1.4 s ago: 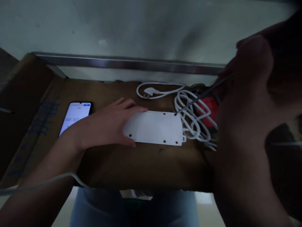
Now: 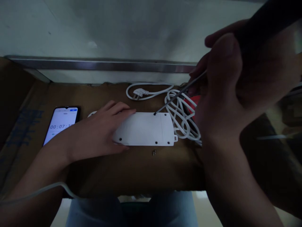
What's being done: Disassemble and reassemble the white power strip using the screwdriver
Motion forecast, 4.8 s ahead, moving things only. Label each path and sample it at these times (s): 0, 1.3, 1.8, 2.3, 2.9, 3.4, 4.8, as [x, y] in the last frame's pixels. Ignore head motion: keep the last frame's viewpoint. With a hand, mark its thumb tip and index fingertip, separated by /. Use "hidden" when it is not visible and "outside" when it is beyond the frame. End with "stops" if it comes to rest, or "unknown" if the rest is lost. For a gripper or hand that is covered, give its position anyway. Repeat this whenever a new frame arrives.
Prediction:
white power strip with cord: [132, 129] [130, 130] [134, 135] [134, 139] [133, 132] [134, 129] [131, 131]
black and yellow screwdriver: [217, 62] [293, 37] [193, 184] [170, 163] [163, 155] stops
left hand: [129, 144]/[138, 114] [126, 145]/[137, 113] [132, 151]/[139, 119] [138, 130]/[127, 140] unknown

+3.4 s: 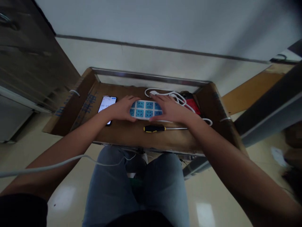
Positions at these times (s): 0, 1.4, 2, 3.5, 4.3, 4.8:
white power strip with cord: [150, 110] [148, 112] [149, 111] [150, 112] [151, 101] [153, 101]
left hand: [135, 121]/[140, 101] [119, 120]/[120, 96] [133, 113]/[130, 101] [129, 121]/[132, 102] [126, 100]/[124, 96] [147, 117]/[151, 117]
right hand: [152, 118]/[152, 94] [128, 119]/[125, 99] [134, 121]/[127, 100] [133, 125]/[130, 104] [155, 109]/[156, 101] [157, 106]/[154, 99]

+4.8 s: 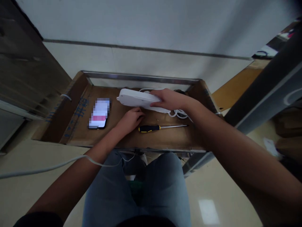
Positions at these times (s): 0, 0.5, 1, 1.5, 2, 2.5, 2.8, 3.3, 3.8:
white power strip with cord: [146, 101] [147, 101] [145, 99] [147, 101] [145, 101] [144, 104] [143, 103] [144, 105] [142, 108]
black and yellow screwdriver: [160, 127] [160, 127] [161, 126] [163, 129] [163, 129] [163, 129] [163, 129] [162, 128] [168, 131]
left hand: [142, 117]/[146, 117] [142, 117]/[146, 116] [148, 122]/[153, 116] [159, 126]/[162, 123] [150, 120]/[157, 122] [134, 121]/[136, 97] [134, 111]/[136, 92] [133, 112]/[138, 92] [133, 114]/[136, 97]
right hand: [151, 106]/[148, 99] [150, 104]/[150, 102] [150, 103]/[152, 101] [149, 100]/[146, 98] [148, 100]/[146, 99] [147, 99]/[144, 103] [147, 97]/[145, 93] [149, 131]/[148, 132] [152, 139]/[149, 138]

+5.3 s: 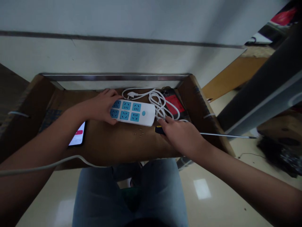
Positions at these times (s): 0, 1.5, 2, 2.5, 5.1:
white power strip with cord: [126, 112] [128, 113] [129, 116] stops
black and yellow screwdriver: [191, 133] hidden hidden [170, 87] [174, 112]
left hand: [116, 120]/[122, 99] [122, 121]/[123, 107] [123, 128]/[122, 106] [126, 128]/[127, 110] [103, 130]/[109, 112]

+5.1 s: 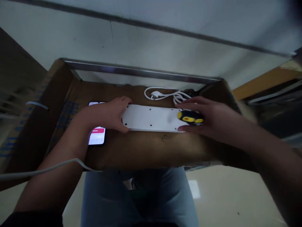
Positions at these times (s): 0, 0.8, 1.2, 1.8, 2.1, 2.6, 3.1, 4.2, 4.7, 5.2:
black and yellow screwdriver: [210, 119] [201, 121] [201, 123] [204, 121] [201, 122] [202, 122] [199, 122] [204, 119] [207, 118] [209, 53]
left hand: [127, 130]/[131, 109] [132, 133]/[137, 112] [133, 132]/[137, 112] [133, 131]/[136, 113] [132, 131]/[137, 114] [132, 130]/[139, 111] [126, 129]/[133, 109] [127, 129]/[133, 109] [126, 129]/[132, 108] [127, 133]/[131, 110]
right hand: [180, 132]/[175, 106] [177, 134]/[170, 111] [177, 134]/[170, 110] [179, 133]/[172, 110] [177, 134]/[170, 109] [178, 133]/[171, 108] [176, 133]/[171, 109] [178, 128]/[175, 103] [178, 125]/[175, 105] outside/[208, 42]

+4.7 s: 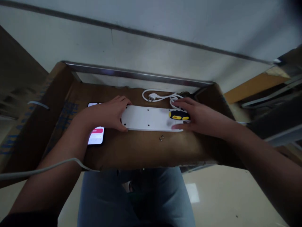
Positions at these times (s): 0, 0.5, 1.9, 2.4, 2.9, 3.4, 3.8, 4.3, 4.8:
black and yellow screwdriver: [201, 119] [197, 60] hidden [117, 77] [117, 75] [118, 75] [119, 75] [125, 70] [132, 73]
left hand: [125, 129]/[130, 109] [125, 133]/[130, 111] [129, 104]/[124, 105] [132, 103]/[129, 101] [134, 99]/[120, 98] [135, 99]/[119, 97] [125, 132]/[127, 110] unknown
right hand: [174, 125]/[172, 106] outside/[195, 51] unknown

